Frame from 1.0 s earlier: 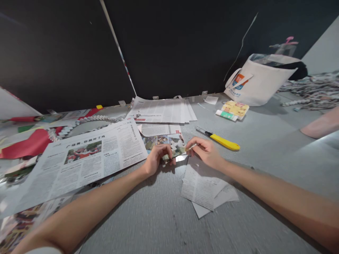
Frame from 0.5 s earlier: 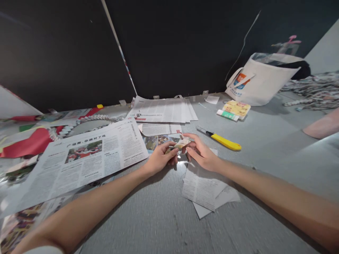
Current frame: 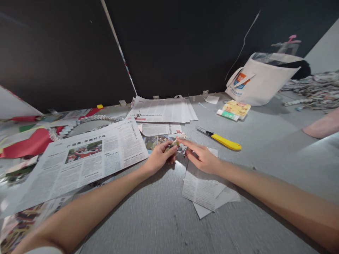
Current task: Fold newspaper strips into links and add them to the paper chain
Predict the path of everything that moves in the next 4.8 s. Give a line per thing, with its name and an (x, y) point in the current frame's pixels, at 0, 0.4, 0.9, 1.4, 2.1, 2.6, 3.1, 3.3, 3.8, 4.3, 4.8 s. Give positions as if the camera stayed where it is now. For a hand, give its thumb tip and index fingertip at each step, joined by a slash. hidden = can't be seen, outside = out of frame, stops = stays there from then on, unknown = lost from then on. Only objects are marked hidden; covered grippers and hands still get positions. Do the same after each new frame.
small folded newspaper strip: (176, 143) (176, 142) (176, 140) (176, 140) (182, 140) (181, 143) (183, 139) stops
left hand: (178, 146)/(177, 149) (177, 143)/(176, 152) (175, 142)/(175, 151) (175, 143)/(174, 151) (178, 146)/(177, 156) stops
right hand: (187, 153)/(177, 140) (187, 155)/(177, 140) (187, 154)/(177, 139) (189, 150)/(178, 136) (186, 159)/(173, 143) (192, 145)/(185, 126) (188, 156)/(175, 140) (187, 157)/(174, 143) stops

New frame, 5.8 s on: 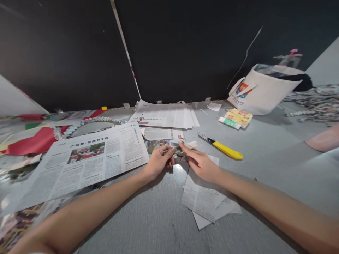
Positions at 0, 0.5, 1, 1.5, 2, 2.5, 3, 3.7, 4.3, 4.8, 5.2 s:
small folded newspaper strip: (181, 148) (183, 149) (180, 149) (182, 152) (184, 153) (184, 154) (183, 155) (184, 156) (184, 156) (184, 154) (184, 147)
left hand: (177, 148)/(175, 154) (177, 149)/(173, 154) (176, 150)/(174, 150) (176, 152)/(175, 156) (182, 156)/(183, 154) (183, 158)/(184, 158) (183, 158)/(182, 163) (183, 157)/(182, 163) (183, 158)/(181, 164) (182, 156)/(178, 165) (180, 152)/(178, 161)
right hand: (189, 159)/(179, 143) (192, 143)/(188, 138) (190, 147)/(187, 147) (193, 147)/(189, 148) (191, 148)/(186, 147) (188, 149)/(183, 154) (185, 153)/(184, 159) (187, 149)/(188, 161) (186, 152)/(189, 164) (189, 147)/(191, 158) (195, 144)/(192, 136)

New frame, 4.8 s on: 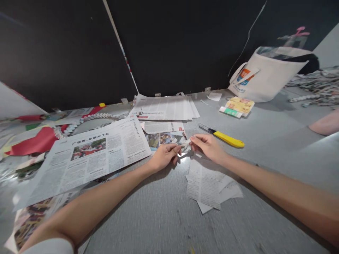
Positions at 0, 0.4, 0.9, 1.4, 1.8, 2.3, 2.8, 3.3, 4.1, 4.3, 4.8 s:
small folded newspaper strip: (184, 145) (185, 138) (180, 139) (181, 137) (183, 136) (183, 140) (184, 136) (183, 141) stops
right hand: (190, 137)/(192, 148) (195, 134)/(192, 127) (188, 148)/(178, 136) (192, 144)/(183, 131) (189, 152)/(176, 139) (196, 140)/(189, 127) (190, 152)/(177, 140) (196, 139)/(187, 128) (192, 146)/(183, 130) (192, 150)/(180, 134) (194, 142)/(185, 131)

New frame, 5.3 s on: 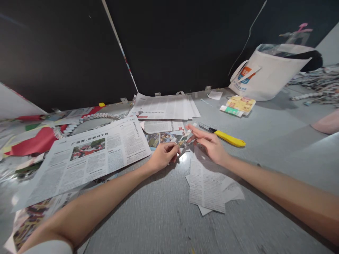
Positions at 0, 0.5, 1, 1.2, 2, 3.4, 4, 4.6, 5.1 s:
small folded newspaper strip: (183, 140) (184, 140) (184, 137) (183, 138) (181, 145) (185, 151) (183, 152) (183, 147) (184, 148)
left hand: (180, 147)/(178, 155) (181, 146)/(178, 155) (179, 145)/(178, 154) (180, 145)/(178, 154) (180, 145)/(179, 155) (184, 152)/(182, 162) (185, 155)/(183, 167) (183, 150)/(179, 159) (183, 150)/(181, 158)
right hand: (196, 141)/(187, 127) (195, 144)/(183, 132) (197, 139)/(196, 117) (193, 147)/(182, 131) (191, 153)/(178, 139) (192, 149)/(182, 132) (192, 154)/(175, 143) (189, 148)/(182, 141) (188, 141)/(195, 152)

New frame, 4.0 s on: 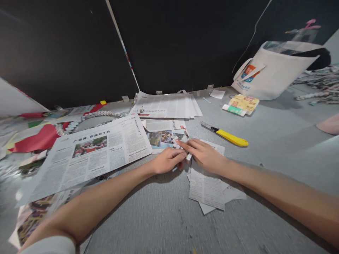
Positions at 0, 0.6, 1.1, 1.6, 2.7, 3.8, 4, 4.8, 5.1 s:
left hand: (187, 154)/(185, 165) (184, 148)/(180, 158) (185, 148)/(182, 157) (182, 143)/(179, 151) (187, 148)/(183, 155) (189, 151)/(185, 155) (189, 152)/(186, 156) (187, 148)/(184, 152) (188, 151)/(184, 151)
right hand: (193, 153)/(176, 142) (191, 147)/(184, 140) (190, 140)/(197, 151) (189, 145)/(197, 152) (186, 155)/(194, 162) (186, 156)/(188, 163) (186, 157)/(189, 164) (186, 152)/(184, 144) (188, 149)/(183, 146)

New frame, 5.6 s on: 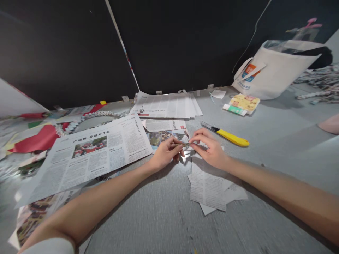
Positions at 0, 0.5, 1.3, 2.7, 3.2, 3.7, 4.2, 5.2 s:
left hand: (185, 145)/(181, 147) (183, 147)/(181, 153) (184, 145)/(178, 153) (185, 146)/(178, 155) (186, 147)/(179, 156) (184, 144)/(182, 149) (185, 146)/(182, 151) (189, 152)/(186, 158)
right hand: (192, 144)/(190, 145) (192, 148)/(189, 149) (189, 150)/(189, 155) (185, 153)/(190, 154) (187, 154)/(191, 161) (188, 150)/(192, 158) (190, 144)/(193, 154) (192, 149)/(180, 140)

